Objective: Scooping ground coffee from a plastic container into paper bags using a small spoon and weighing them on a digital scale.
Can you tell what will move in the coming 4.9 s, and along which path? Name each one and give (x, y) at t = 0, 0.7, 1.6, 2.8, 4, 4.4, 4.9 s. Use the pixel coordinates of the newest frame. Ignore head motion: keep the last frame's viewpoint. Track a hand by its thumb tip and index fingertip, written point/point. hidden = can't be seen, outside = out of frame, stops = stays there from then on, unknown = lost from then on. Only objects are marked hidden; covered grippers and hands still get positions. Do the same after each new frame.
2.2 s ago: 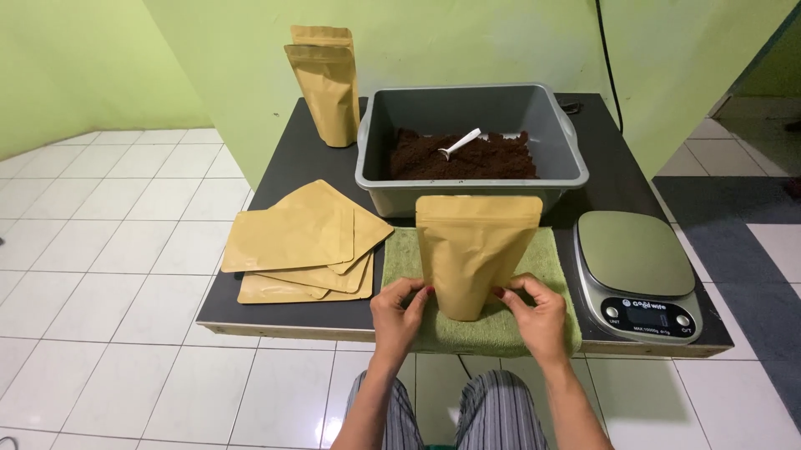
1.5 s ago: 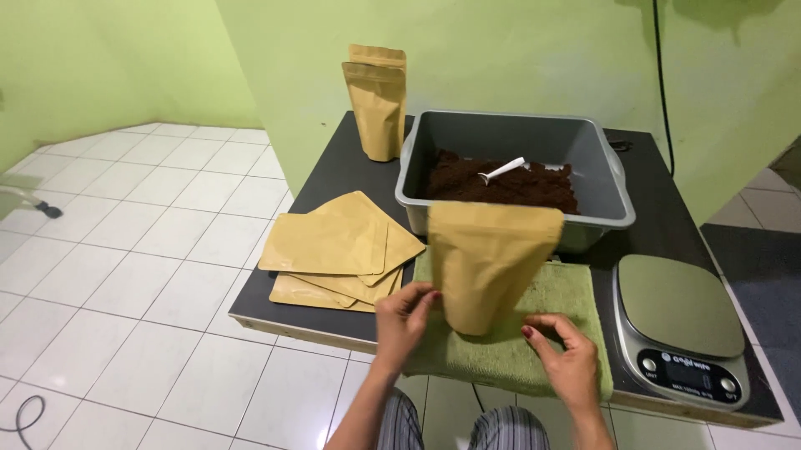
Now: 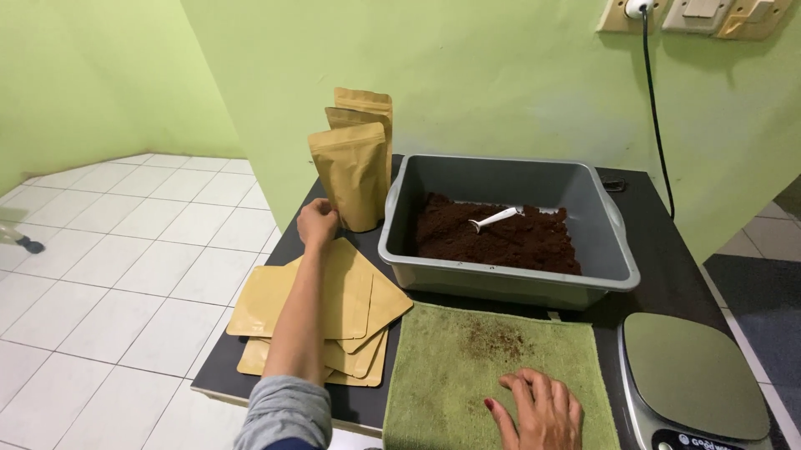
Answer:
filled kraft paper pouch: (352, 175) (358, 163) (367, 152) (357, 175) stops
empty kraft paper pouch: (304, 302) (304, 302) (304, 302) (300, 301) (458, 447) outside outside
left hand: (332, 210)/(334, 204) (368, 210)/(334, 180) (373, 203)/(344, 186) (236, 328)/(236, 336) outside outside outside
right hand: (491, 404)/(501, 383) (489, 407)/(500, 386) (492, 411)/(502, 392) (494, 408)/(506, 383) outside outside outside

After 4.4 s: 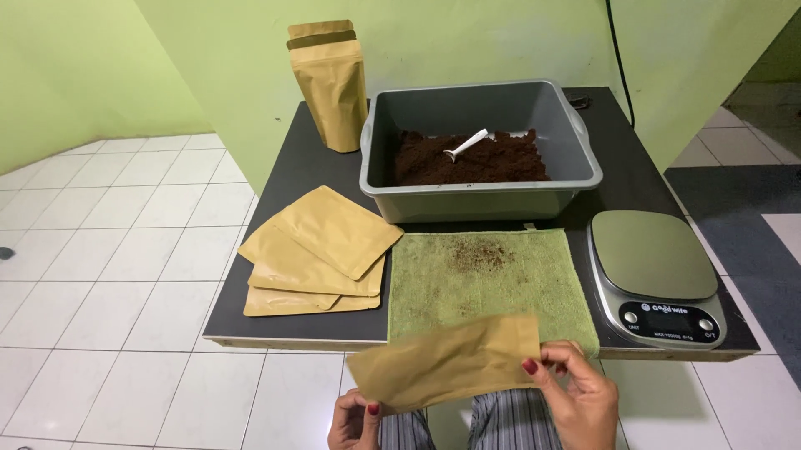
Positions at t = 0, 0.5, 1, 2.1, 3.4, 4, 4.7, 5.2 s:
empty kraft paper pouch: (447, 361) (433, 417) (452, 414) (437, 418) (422, 431) (421, 426) (446, 403) (438, 400)
left hand: (375, 404)/(372, 404) (334, 444)/(361, 401) (359, 414)/(373, 412) (381, 397)/(376, 414) (368, 406)/(389, 401) (355, 399)/(385, 384) (453, 445)/(373, 415) (452, 405)/(413, 385)
right hand: (527, 367)/(531, 364) (530, 429)/(511, 413) (561, 413)/(571, 411) (459, 437)/(455, 443) outside outside (490, 404)/(498, 401) (477, 413)/(479, 409)

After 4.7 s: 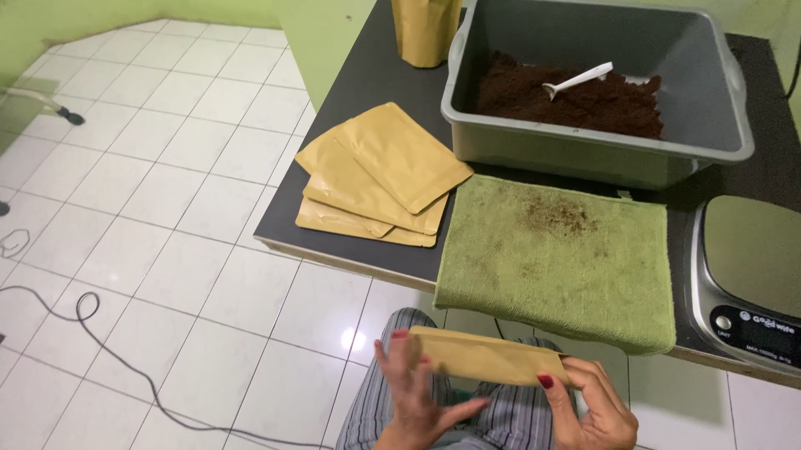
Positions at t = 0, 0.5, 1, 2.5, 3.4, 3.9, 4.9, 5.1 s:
empty kraft paper pouch: (486, 357) (480, 354) (453, 367) (492, 405) (474, 415) (470, 413) (483, 382) (513, 331)
left hand: (488, 400)/(418, 355) (495, 363)/(463, 335) (445, 357)/(409, 337) (480, 385)/(467, 359) (466, 362)/(458, 347) (465, 362)/(454, 341) (496, 393)/(434, 330) (508, 412)/(448, 319)
right hand: (543, 375)/(551, 374) (532, 383)/(532, 379) (476, 444)/(485, 413) (532, 359)/(483, 356) (532, 367)/(481, 351) (529, 386)/(480, 356) (483, 408)/(488, 371) (515, 385)/(519, 382)

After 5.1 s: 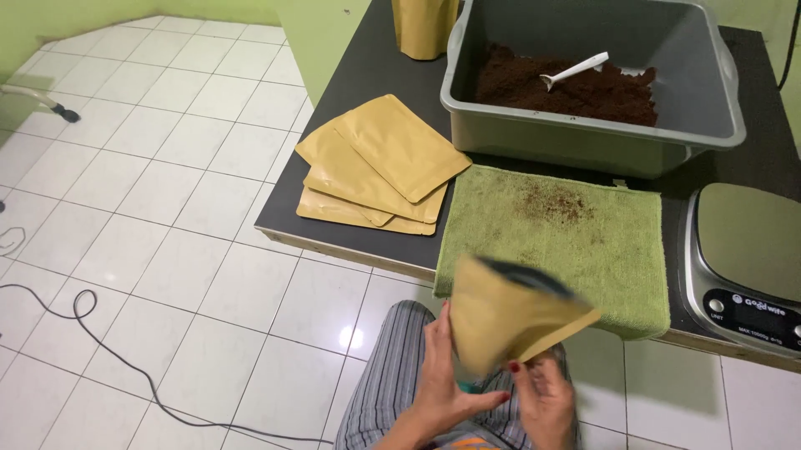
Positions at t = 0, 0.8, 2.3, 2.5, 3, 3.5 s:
empty kraft paper pouch: (511, 316) (534, 296) (554, 311) (570, 293) (510, 261) (542, 260)
left hand: (507, 393)/(446, 304) (522, 379)/(504, 304) (575, 377)/(491, 238) (580, 340)/(493, 226) (574, 326)/(485, 201) (582, 315)/(482, 197)
right hand: (513, 370)/(517, 367) (555, 359)/(540, 350) (537, 358)/(539, 330) (546, 341)/(554, 314) (552, 314)/(559, 303) (565, 311)/(565, 304)

